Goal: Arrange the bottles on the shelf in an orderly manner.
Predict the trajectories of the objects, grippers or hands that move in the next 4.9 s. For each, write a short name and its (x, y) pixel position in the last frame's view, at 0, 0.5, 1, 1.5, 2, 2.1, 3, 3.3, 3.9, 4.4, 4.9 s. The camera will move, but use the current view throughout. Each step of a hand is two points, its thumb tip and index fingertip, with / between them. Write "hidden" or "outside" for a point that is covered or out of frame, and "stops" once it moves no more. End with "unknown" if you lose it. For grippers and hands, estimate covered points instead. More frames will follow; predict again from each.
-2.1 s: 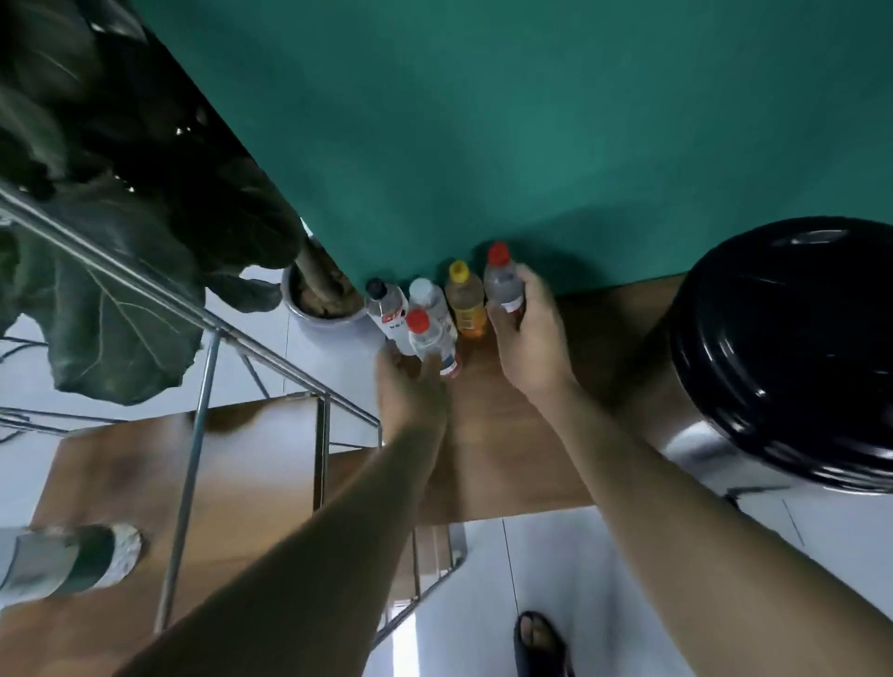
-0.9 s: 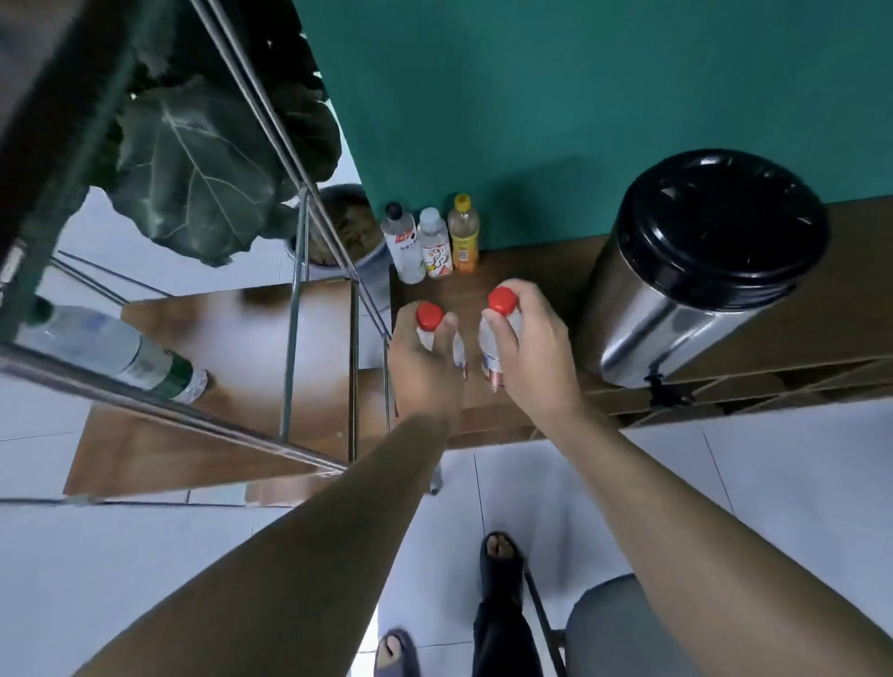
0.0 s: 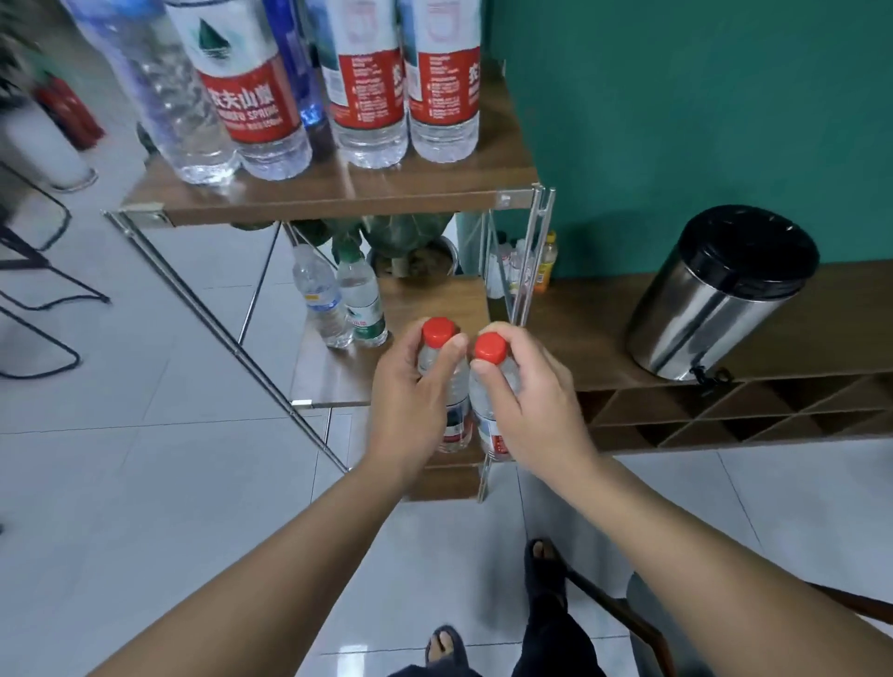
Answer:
red-capped water bottle with blue and red label: (448, 387) (408, 301) (410, 297) (408, 292) stops
red-capped water bottle with red and white label: (491, 395) (446, 311) (440, 298) (442, 288) stops
black-capped white drink bottle: (502, 261) (502, 261) (502, 261) (502, 261) (502, 261) (502, 261) (502, 261) (500, 261) (514, 274) (571, 296) (548, 376)
yellow-capped orange juice bottle: (544, 262) (544, 262) (544, 262) (544, 262) (544, 262) (544, 262) (544, 262) (538, 261) (560, 272) (595, 299) (586, 392)
left hand: (460, 336)/(461, 343) (413, 259)/(414, 267) (410, 249)/(408, 255) (410, 263)/(402, 243) (487, 360)/(491, 368) (527, 367)/(531, 377) (520, 253)/(502, 242) (511, 236)/(505, 235) (520, 246)/(513, 248) (584, 263)/(578, 255) (571, 325)/(561, 322)
right hand: (482, 360)/(485, 338) (440, 272)/(440, 259) (434, 252)/(437, 243) (437, 255)/(442, 233) (505, 357)/(495, 342) (545, 358)/(537, 347) (570, 241)/(575, 234) (549, 239)/(550, 232) (576, 244)/(573, 247) (613, 272)/(611, 261) (605, 353)/(597, 334)

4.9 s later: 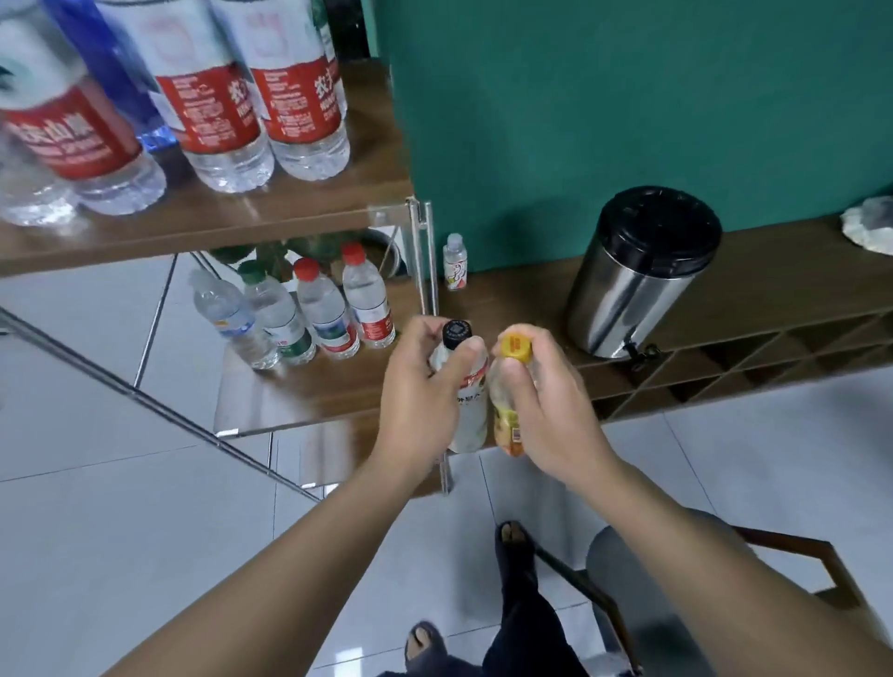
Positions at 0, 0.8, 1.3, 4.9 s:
black-capped white drink bottle: (465, 387) (228, 379) (231, 369) (224, 369)
yellow-capped orange juice bottle: (509, 395) (273, 363) stops
small white-capped bottle: (455, 262) (455, 262) (455, 262) (443, 395)
left hand: (473, 338)/(463, 336) (206, 346)/(195, 348) (215, 334)/(194, 326) (460, 405)/(428, 362)
right hand: (511, 362)/(503, 343) (243, 336)/(239, 321) (234, 342)/(241, 309) unknown

